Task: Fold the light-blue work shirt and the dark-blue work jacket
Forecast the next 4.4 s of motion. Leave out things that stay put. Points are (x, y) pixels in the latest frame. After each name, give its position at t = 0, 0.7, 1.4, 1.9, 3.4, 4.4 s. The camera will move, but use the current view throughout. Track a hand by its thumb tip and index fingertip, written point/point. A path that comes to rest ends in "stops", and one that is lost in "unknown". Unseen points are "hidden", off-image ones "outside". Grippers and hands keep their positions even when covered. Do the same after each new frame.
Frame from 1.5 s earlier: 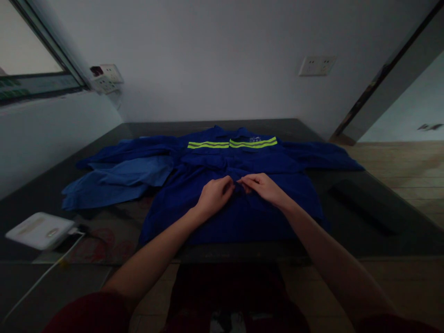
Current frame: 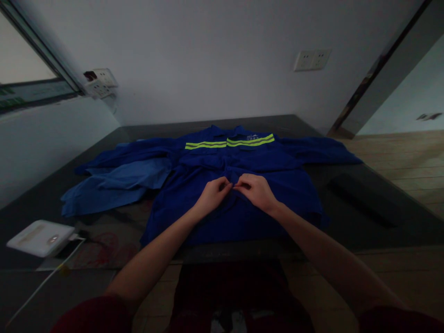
left hand: (233, 185)/(231, 191) (239, 189)/(232, 190) (234, 184)/(231, 185) (234, 183)/(231, 184) (242, 196)/(235, 201) (155, 241)/(166, 223)
right hand: (234, 187)/(238, 191) (234, 181)/(238, 184) (236, 180)/(238, 181) (237, 178)/(236, 178) (240, 180)/(238, 183) (315, 221)/(312, 203)

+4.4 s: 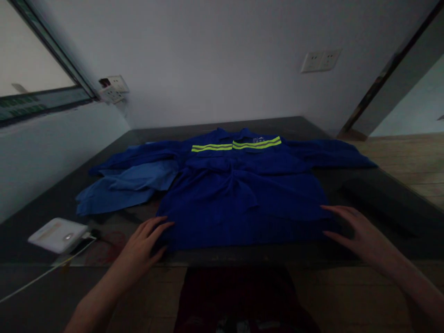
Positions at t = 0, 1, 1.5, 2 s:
dark-blue work jacket with reflective stripes: (234, 178) (235, 180) (236, 183) (229, 99)
left hand: (162, 242)/(172, 224) (131, 239)/(137, 219) (148, 236)/(157, 222) (93, 27)/(94, 18)
right hand: (324, 227)/(322, 208) (377, 223)/(374, 208) (359, 230)/(343, 221) outside

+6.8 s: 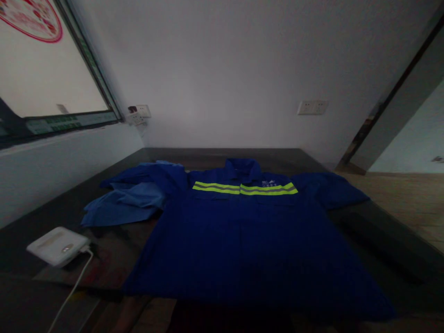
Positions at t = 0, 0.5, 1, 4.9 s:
dark-blue work jacket with reflective stripes: (241, 231) (241, 235) (242, 242) (244, 240)

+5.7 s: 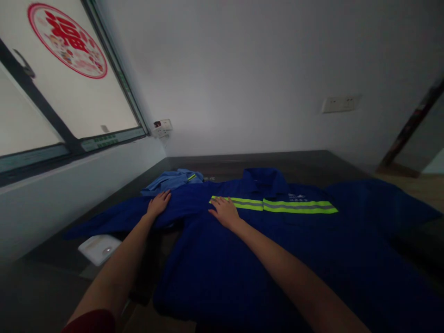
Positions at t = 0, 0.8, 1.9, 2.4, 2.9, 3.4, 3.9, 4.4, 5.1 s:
dark-blue work jacket with reflective stripes: (265, 253) (262, 248) (274, 239) (278, 244) (275, 242) (274, 240) (276, 236) stops
left hand: (170, 195)/(170, 191) (232, 173)/(233, 173) (284, 193)/(290, 191) (316, 196)/(317, 188) (309, 188)/(310, 183) (306, 182)/(302, 186) (306, 179)/(307, 178) (331, 204)/(331, 197) (330, 204)/(329, 197)
right hand: (209, 210)/(209, 201) (280, 173)/(277, 173) unknown

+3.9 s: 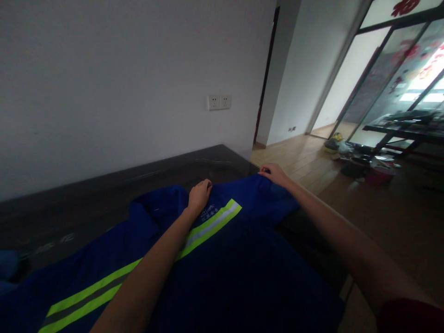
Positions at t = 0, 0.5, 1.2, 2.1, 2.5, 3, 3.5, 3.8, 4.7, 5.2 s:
dark-blue work jacket with reflective stripes: (194, 287) (191, 287) (191, 289) (174, 323) (182, 304) (181, 302) (180, 308) (183, 308) stops
left hand: (211, 188)/(211, 185) (235, 207)/(234, 197) (234, 207)/(232, 197) (213, 211)/(217, 201) (128, 202)/(128, 204) (130, 202)/(132, 204) (132, 207)/(135, 213) (130, 210)/(133, 211) (141, 211)/(141, 198) (139, 207)/(137, 204)
right hand: (259, 174)/(260, 175) (306, 204)/(290, 192) (343, 214)/(324, 204) (258, 226)/(255, 222) (182, 186)/(180, 185) (176, 188)/(178, 187) (185, 183)/(181, 180) (186, 188)/(182, 187) (181, 192)/(181, 192) (181, 194)/(182, 191)

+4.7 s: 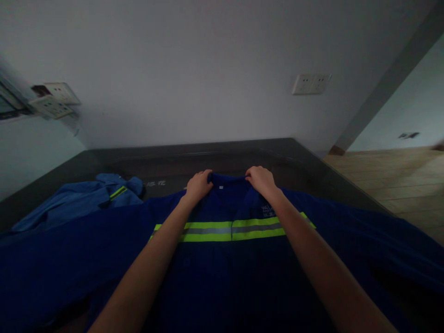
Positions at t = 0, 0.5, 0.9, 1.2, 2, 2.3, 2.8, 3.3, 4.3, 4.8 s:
left hand: (211, 182)/(213, 172) (211, 178)/(210, 176) (209, 174)/(205, 177) (207, 173)/(206, 177) (206, 176)/(206, 177) (205, 175)/(204, 177) (237, 177)/(240, 174) (243, 179)/(244, 177) (235, 210)/(238, 210) (232, 209)/(234, 213)
right hand: (247, 178)/(246, 178) (246, 179)/(248, 177) (248, 176)/(250, 177) (239, 179)/(242, 176) (243, 179)/(244, 175) (252, 177)/(251, 177) (251, 177)/(248, 175) (249, 183)/(250, 174) (246, 193)/(241, 190) (243, 212)/(239, 210)

